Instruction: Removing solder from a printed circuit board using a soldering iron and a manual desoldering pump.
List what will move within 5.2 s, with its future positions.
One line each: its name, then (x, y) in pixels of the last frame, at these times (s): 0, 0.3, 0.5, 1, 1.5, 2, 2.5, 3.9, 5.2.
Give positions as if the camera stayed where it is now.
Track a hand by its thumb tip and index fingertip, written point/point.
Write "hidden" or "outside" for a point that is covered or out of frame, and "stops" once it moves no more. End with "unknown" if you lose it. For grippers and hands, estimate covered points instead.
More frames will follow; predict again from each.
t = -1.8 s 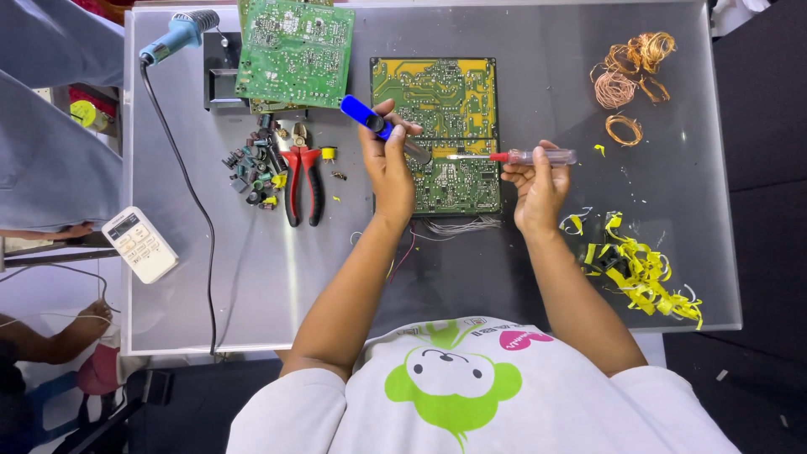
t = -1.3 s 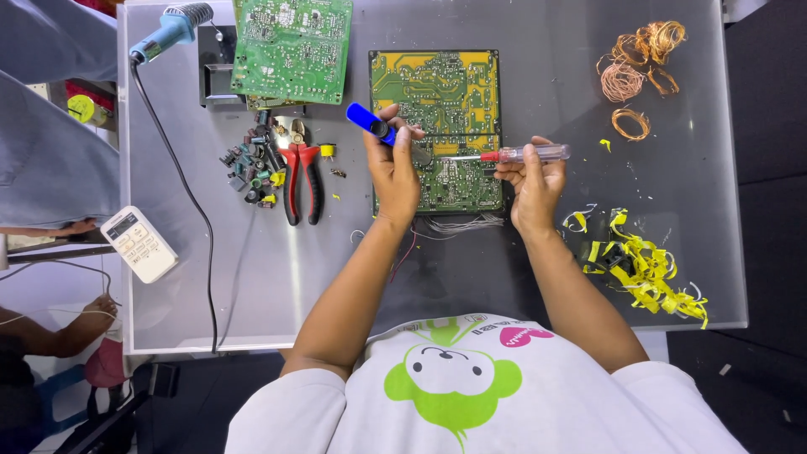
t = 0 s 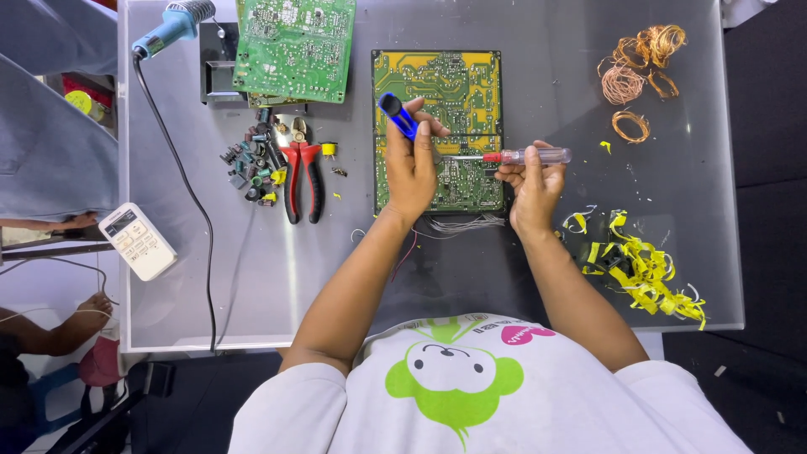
blue and silver desoldering pump: (407, 126) (381, 138) (375, 141) (380, 128) (402, 124) (427, 126) (378, 140) (411, 125) (379, 132)
left hand: (421, 125)/(422, 99) (332, 126)/(397, 132) (336, 116)/(390, 135) (368, 112)/(379, 97) (405, 115)/(408, 95) (441, 127)/(438, 98) (347, 122)/(400, 143) (420, 118)/(419, 94) (369, 113)/(378, 95)

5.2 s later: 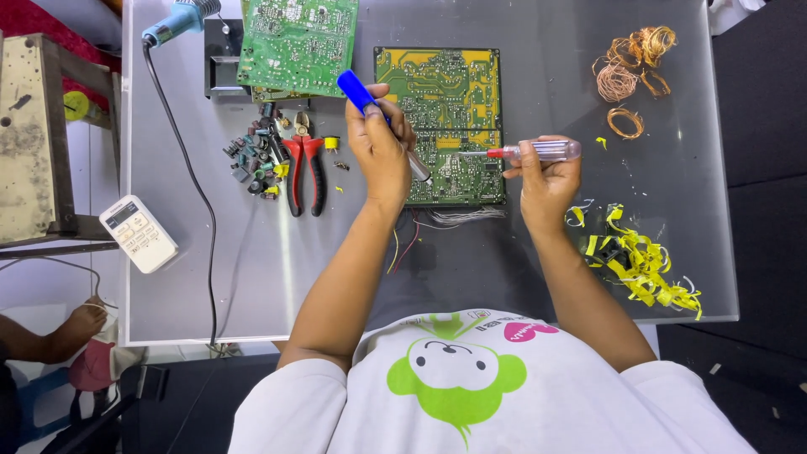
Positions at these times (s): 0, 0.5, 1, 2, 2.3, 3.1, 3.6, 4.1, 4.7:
blue and silver desoldering pump: (385, 125) (407, 121) (420, 119) (393, 124) (395, 121) (419, 115) (452, 122) (367, 142) (346, 145)
screwdriver with clear and red handle: (517, 151) (516, 147) (518, 135) (522, 144) (521, 144) (520, 165) (539, 159) (512, 166) (531, 156)
left hand: (375, 106)/(384, 90) (420, 113)/(410, 89) (434, 114)/(425, 89) (373, 102)/(410, 132) (388, 96)/(397, 78) (420, 103)/(421, 82) (464, 122)/(462, 89) (314, 121)/(379, 141) (321, 131)/(323, 106)
right hand: (526, 144)/(542, 139) (526, 137)/(541, 133) (527, 119)/(542, 122) (536, 134)/(546, 135) (533, 134)/(544, 135) (527, 166)/(543, 161) (555, 158)/(570, 155) (531, 160)/(535, 156) (555, 152)/(559, 149)

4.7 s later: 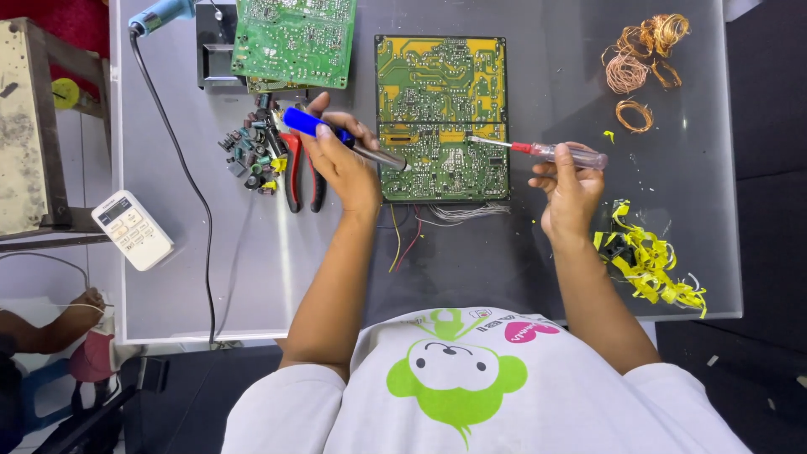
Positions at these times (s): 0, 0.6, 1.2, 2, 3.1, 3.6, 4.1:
blue and silver desoldering pump: (347, 140) (361, 163) (356, 167) (350, 162) (347, 162) (340, 165) (323, 152)
screwdriver with clear and red handle: (537, 150) (505, 175) (507, 163) (510, 169) (510, 155) (507, 153) (505, 160)
left hand: (321, 125)/(322, 99) (352, 155)/(330, 142) (341, 162)/(331, 153) (341, 162)/(330, 154) (334, 160)/(335, 160) (323, 166)/(326, 161) (327, 146)/(327, 132)
right hand: (562, 146)/(566, 144) (529, 170)/(531, 166) (532, 158)/(534, 157) (540, 167)/(541, 166) (541, 159)/(533, 157) (535, 158)/(531, 153) (528, 164)/(525, 156)

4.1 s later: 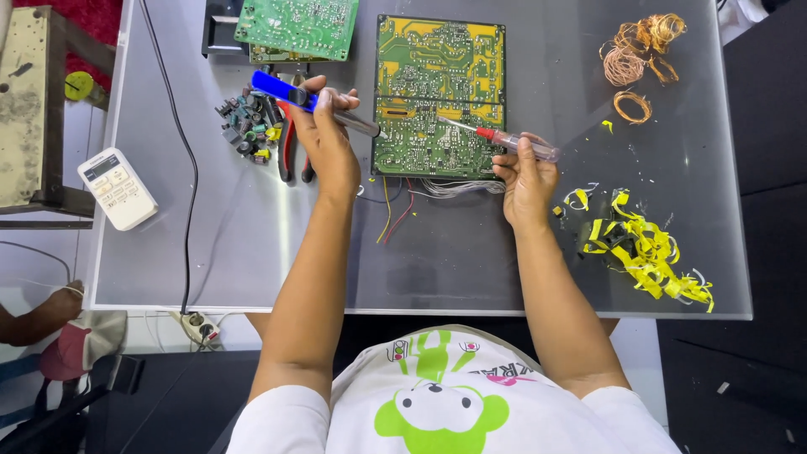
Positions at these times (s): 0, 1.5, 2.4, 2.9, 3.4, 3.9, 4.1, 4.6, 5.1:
blue and silver desoldering pump: (317, 103) (349, 98) (334, 96) (342, 96) (355, 98) (336, 109) (337, 109) (344, 95) (353, 97)
screwdriver with clear and red handle: (501, 137) (464, 139) stops
left hand: (320, 97)/(322, 84) (364, 92)/(366, 77) (324, 81)/(338, 68) (342, 85)/(353, 70) (375, 97)/(365, 67) (337, 96)/(358, 110) (304, 95)/(361, 125) (334, 78)/(347, 62) (343, 85)/(359, 69)
right hand: (523, 141)/(521, 135) (486, 139)/(487, 135) stops

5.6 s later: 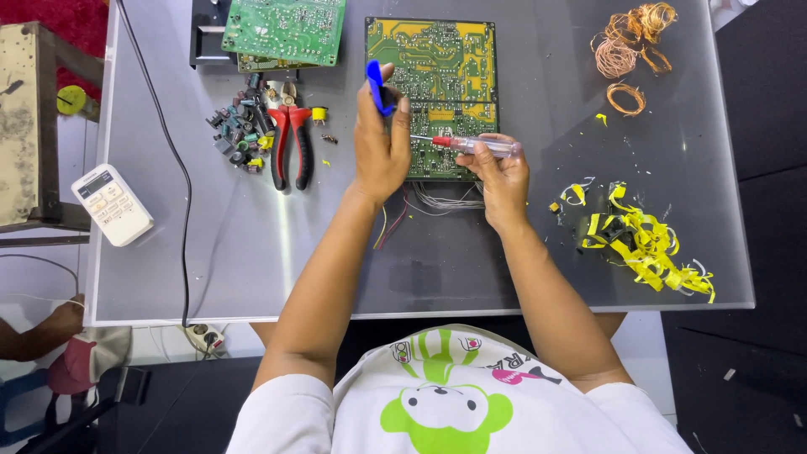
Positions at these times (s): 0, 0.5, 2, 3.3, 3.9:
blue and silver desoldering pump: (381, 96) (356, 106) (369, 93) (342, 114) (356, 105)
left hand: (403, 104)/(389, 70) (346, 102)/(376, 103) (389, 93)/(382, 71) (327, 98)/(333, 76) (344, 97)/(357, 79)

